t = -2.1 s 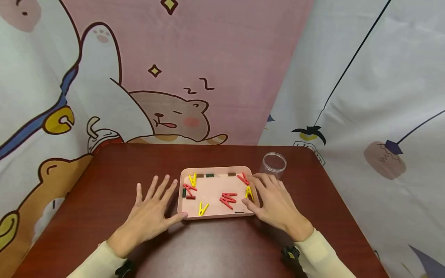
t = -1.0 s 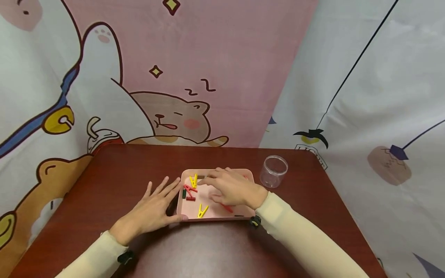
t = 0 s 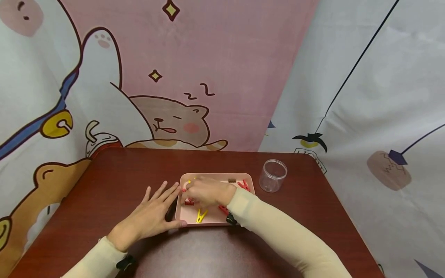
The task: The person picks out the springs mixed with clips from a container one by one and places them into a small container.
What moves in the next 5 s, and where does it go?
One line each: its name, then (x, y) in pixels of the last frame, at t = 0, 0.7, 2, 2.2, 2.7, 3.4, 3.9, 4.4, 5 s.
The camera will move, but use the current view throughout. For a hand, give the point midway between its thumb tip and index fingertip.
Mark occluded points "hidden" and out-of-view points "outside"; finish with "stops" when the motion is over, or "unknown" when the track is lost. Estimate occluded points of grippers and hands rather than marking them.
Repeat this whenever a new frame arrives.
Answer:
red spring: (189, 203) (189, 203) (205, 196) (209, 195) (227, 187) (252, 174) (268, 167) (273, 167) hidden
right hand: (193, 207) (193, 208) (209, 199) (213, 197) (232, 190) (257, 176) (273, 170) (278, 169) (278, 166)

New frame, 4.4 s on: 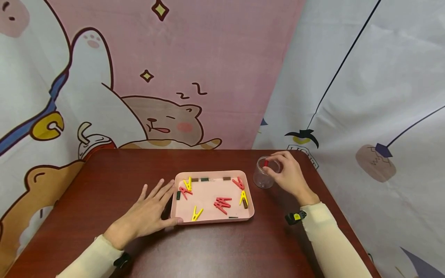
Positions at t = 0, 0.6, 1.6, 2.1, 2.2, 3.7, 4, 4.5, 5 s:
right hand: (271, 166) (271, 163) (269, 160) (251, 161) (249, 162) (200, 182) (192, 186) (185, 193) (183, 196)

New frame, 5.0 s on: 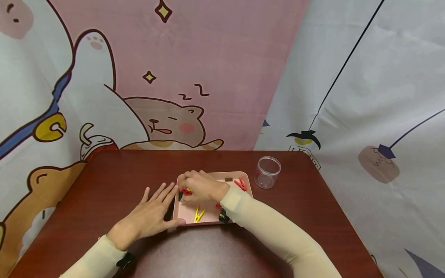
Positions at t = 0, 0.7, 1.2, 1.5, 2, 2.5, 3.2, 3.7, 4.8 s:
dark green spring: (180, 196) (181, 198) (182, 198) (182, 196) (186, 191) (192, 188) (206, 185) (215, 181) (233, 177)
right hand: (185, 197) (186, 203) (186, 202) (186, 199) (189, 194) (197, 190) (210, 186) (219, 183) (238, 179)

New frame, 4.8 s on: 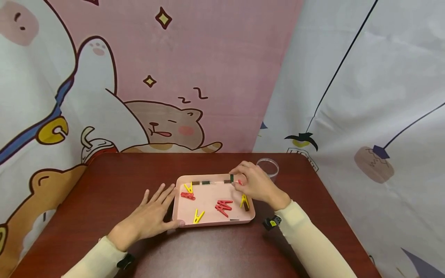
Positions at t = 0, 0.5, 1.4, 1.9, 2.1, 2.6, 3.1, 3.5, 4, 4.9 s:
dark green spring: (232, 178) (237, 176) (251, 169) (260, 165) (264, 164) (268, 164) (268, 164) (268, 165) (267, 172) (267, 187)
right hand: (236, 180) (243, 177) (255, 170) (265, 166) (269, 166) (273, 165) (273, 166) (273, 167) (272, 163) (268, 165)

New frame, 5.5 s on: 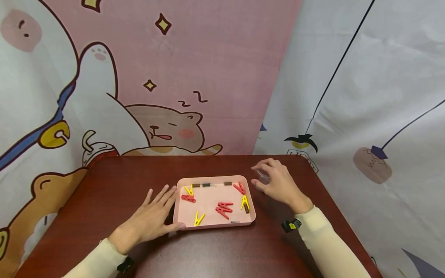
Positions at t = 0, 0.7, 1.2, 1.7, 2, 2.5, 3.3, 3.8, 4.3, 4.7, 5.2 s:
brown spring: (247, 209) (247, 209) (247, 209) (245, 206) (245, 206) (244, 204) (244, 204) (239, 205) (233, 206) (229, 207) (224, 205)
right hand: (257, 177) (249, 190) (245, 197) (248, 210) (250, 211) (252, 209) (250, 206) (249, 204) (242, 209) (235, 212) (230, 207)

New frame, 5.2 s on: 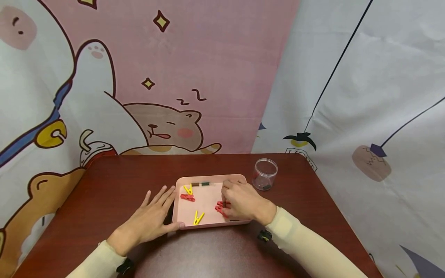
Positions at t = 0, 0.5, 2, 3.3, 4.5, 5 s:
brown spring: (224, 204) (232, 195) (259, 165) hidden hidden hidden
right hand: (229, 206) (238, 197) (267, 168) (270, 167) (235, 173) (216, 181)

